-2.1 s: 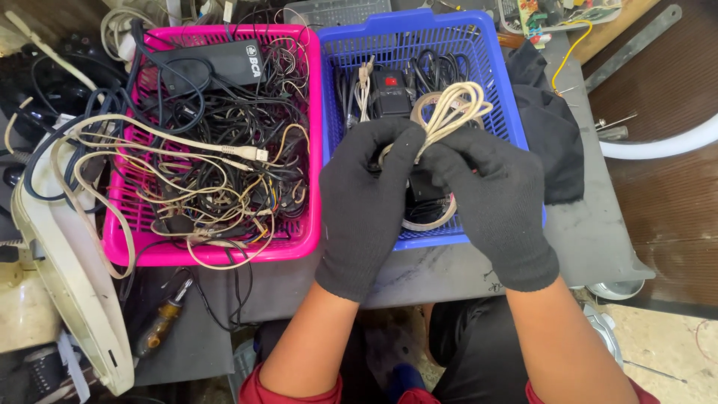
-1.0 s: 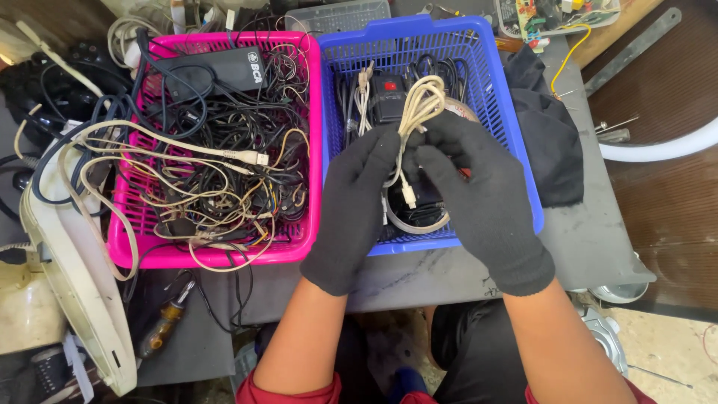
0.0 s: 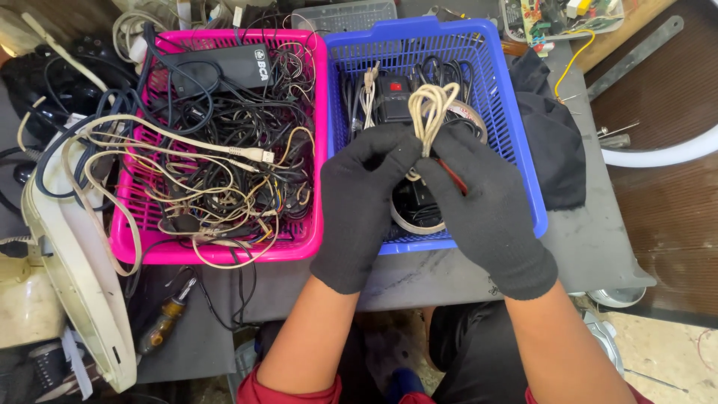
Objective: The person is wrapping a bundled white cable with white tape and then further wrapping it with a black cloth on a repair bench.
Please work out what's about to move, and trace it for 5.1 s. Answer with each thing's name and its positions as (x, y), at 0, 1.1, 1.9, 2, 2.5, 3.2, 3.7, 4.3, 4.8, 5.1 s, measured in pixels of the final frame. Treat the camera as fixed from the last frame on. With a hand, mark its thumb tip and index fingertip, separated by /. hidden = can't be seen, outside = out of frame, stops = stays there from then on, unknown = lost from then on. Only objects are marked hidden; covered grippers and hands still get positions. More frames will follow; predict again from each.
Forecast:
bundled white cable: (427, 132) (421, 136) (411, 141) (409, 144) (414, 147) (414, 142) (424, 139) (423, 144) (409, 151) (420, 141)
red utility knife: (452, 176) hidden (465, 186) (465, 188) hidden hidden hidden hidden hidden hidden
left hand: (414, 144)/(416, 139) (409, 134)/(408, 114) (401, 135)/(397, 161) (398, 141)/(387, 167) (405, 141)/(413, 134) (404, 147)/(413, 134) (418, 147)/(424, 123) (400, 139)/(415, 115) (387, 142)/(388, 108) (399, 130)/(402, 105)
right hand: (425, 162)/(417, 141) (432, 156)/(425, 119) (424, 162)/(419, 131) (425, 168)/(419, 134) (434, 155)/(420, 153) (436, 149)/(422, 144) (443, 152)/(439, 150) (438, 146)/(436, 143) (422, 156)/(421, 155) (426, 146)/(431, 141)

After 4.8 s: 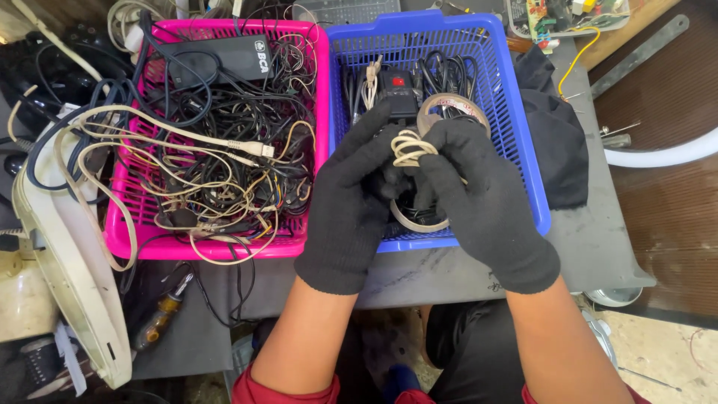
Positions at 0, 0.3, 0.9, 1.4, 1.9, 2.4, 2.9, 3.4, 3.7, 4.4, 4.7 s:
bundled white cable: (414, 149) (427, 140) (412, 140) (419, 112) (374, 119) (488, 68) (486, 99) (456, 106) (495, 87) (529, 79) (525, 77)
roll of clear tape: (453, 122) (453, 122) (453, 122) (453, 122) (453, 122) (453, 122) (453, 122) (453, 122) (453, 122) (453, 122) (464, 134)
red utility knife: hidden hidden (471, 180) (463, 157) (456, 134) (471, 169) (479, 171) (471, 158) (495, 139) (515, 171) (514, 172)
left hand: (392, 140)/(394, 105) (406, 128)/(408, 103) (362, 114)/(362, 94) (415, 129)/(428, 106) (393, 124)/(378, 166) (414, 136)/(423, 122) (422, 165)/(424, 152) (419, 182)/(432, 162) (420, 178)/(428, 163) (448, 158)/(454, 145) (445, 169)/(448, 144)
right hand: (428, 155)/(426, 154) (432, 144)/(437, 140) (419, 162)/(422, 132) (422, 168)/(426, 96) (409, 181)/(405, 116) (505, 114)/(492, 85) (511, 127)/(499, 95) (459, 169)/(467, 129) (489, 143)/(510, 111) (508, 136)/(536, 107) (504, 137)/(532, 106)

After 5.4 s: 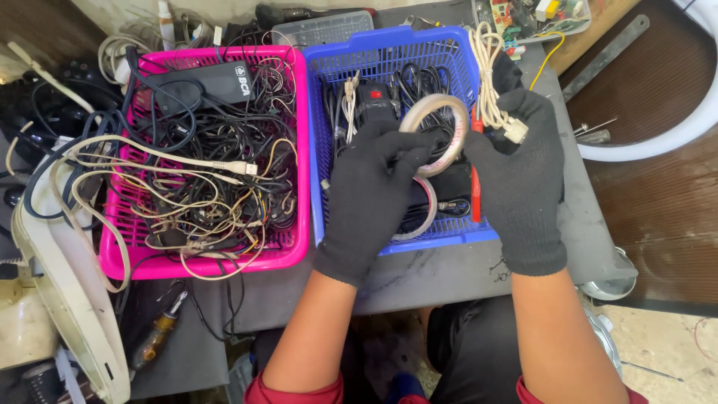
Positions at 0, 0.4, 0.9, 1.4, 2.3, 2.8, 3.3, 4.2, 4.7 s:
bundled white cable: (487, 83) (396, 129) (377, 148) (417, 108) (426, 92) (430, 87) (428, 79) (412, 190) (428, 165)
roll of clear tape: (433, 135) (314, 124) (302, 130) (307, 129) (303, 124) (300, 124) (304, 126) (303, 129) (284, 125)
red utility knife: (476, 174) (427, 177) (393, 196) (412, 192) (412, 192) (412, 192) (412, 192) (395, 174) (412, 177)
left hand: (420, 152)/(431, 142) (303, 136)/(309, 127) (301, 145)/(300, 133) (308, 140)/(311, 130) (314, 143)/(317, 130) (309, 137)/(308, 130) (311, 140)/(312, 132) (309, 138)/(310, 133) (289, 143)/(288, 138)
right hand: (477, 136)/(499, 110) (422, 183)/(424, 154) (407, 176)/(406, 164) (448, 125)/(435, 106) (461, 90)/(444, 85) (439, 118)/(437, 77) (421, 101)/(458, 114) (426, 201)/(432, 183) (422, 165)/(408, 156)

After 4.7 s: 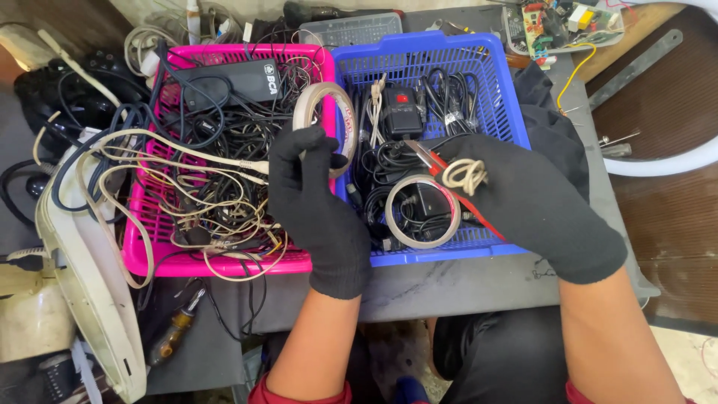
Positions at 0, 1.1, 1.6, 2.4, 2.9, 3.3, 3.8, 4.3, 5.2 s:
bundled white cable: (463, 175) (360, 97) (359, 108) (354, 111) (350, 110) stops
roll of clear tape: (324, 129) (320, 130) (318, 130) (313, 135) (322, 126) (379, 136) (441, 100) (447, 104) (448, 102)
left hand: (321, 146)/(322, 141) (317, 150)/(317, 145) (318, 151)/(316, 143) (315, 152)/(312, 144) (325, 141)/(317, 133) (364, 138)/(364, 125) (408, 145)/(417, 138) (314, 188)/(346, 129) (238, 178)/(242, 154)
right hand: (451, 174)/(437, 163) (366, 117)/(370, 120) (367, 102)/(357, 71) (359, 103)/(341, 83) (366, 104)/(336, 80) (427, 129)/(443, 143) (471, 99)/(472, 72) (476, 94)/(472, 77) (459, 109)/(451, 93)

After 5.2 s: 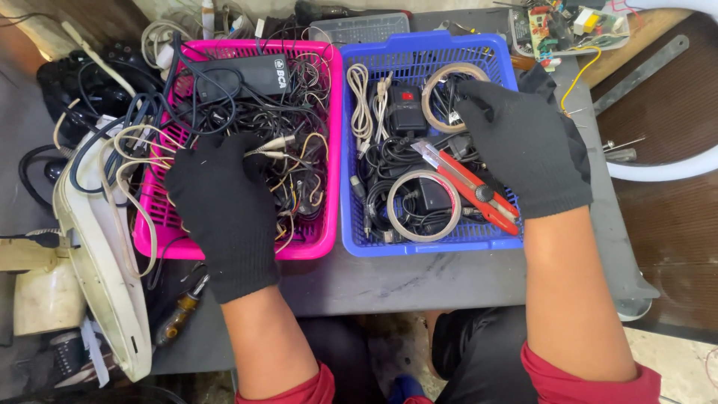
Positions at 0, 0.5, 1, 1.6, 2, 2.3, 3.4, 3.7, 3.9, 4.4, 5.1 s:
loose white USB cable: (151, 146) (122, 127) (348, 77) (398, 35) (350, 70) (359, 98) (320, 97) (320, 97) (320, 97) (320, 97) (315, 104)
black cloth: (567, 129) (567, 129) (567, 129) (567, 129) (567, 129) (567, 129) (588, 102) (518, 154) (424, 165) (435, 142) (495, 121)
left hand: (251, 166)/(256, 143) (234, 125)/(240, 108) (431, 165)/(440, 145) (403, 146)/(407, 129) (402, 145)/(399, 137) (381, 144)/(380, 159) (329, 135)/(337, 120) (454, 210)/(451, 116) (396, 163)/(408, 166) (416, 188)/(392, 123) (406, 174)/(410, 167)
right hand: (467, 105)/(460, 90) (468, 105)/(459, 90) (409, 164)/(403, 157) (482, 73)/(455, 79) (419, 127)/(399, 97) (456, 140)/(447, 139) (621, 100)/(627, 124) (588, 103)/(576, 98) (462, 169)/(430, 116) (499, 168)/(452, 87) (496, 96)/(505, 77)

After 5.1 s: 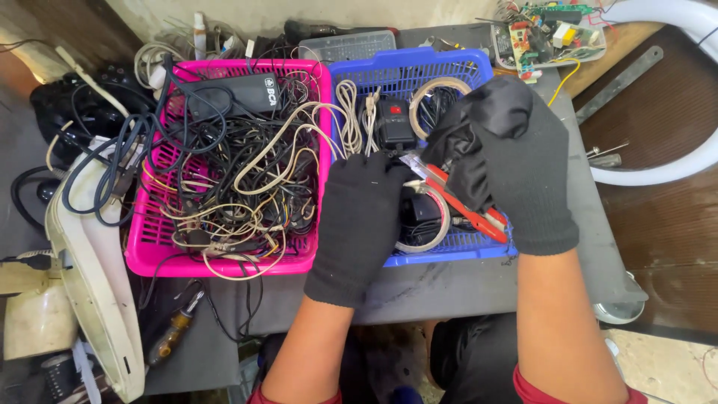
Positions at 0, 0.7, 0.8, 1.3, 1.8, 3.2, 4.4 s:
loose white USB cable: (303, 123) (296, 128) (298, 129) (307, 137) (354, 109) (309, 129) (304, 130)
black cloth: (477, 137) (455, 152) (460, 153) (448, 152) (456, 143) (492, 138) (464, 142)
left hand: (394, 188)/(398, 182) (403, 165)/(402, 156) (417, 150)/(411, 143) (414, 150)/(414, 160) (324, 145)/(231, 120) (392, 148)/(394, 153) (411, 155)/(407, 157)
right hand: (477, 112)/(485, 94) (467, 126)/(457, 171) (450, 119)/(458, 125) (418, 144)/(429, 110) (463, 125)/(460, 145) (514, 93)/(525, 90) (450, 126)/(456, 115)

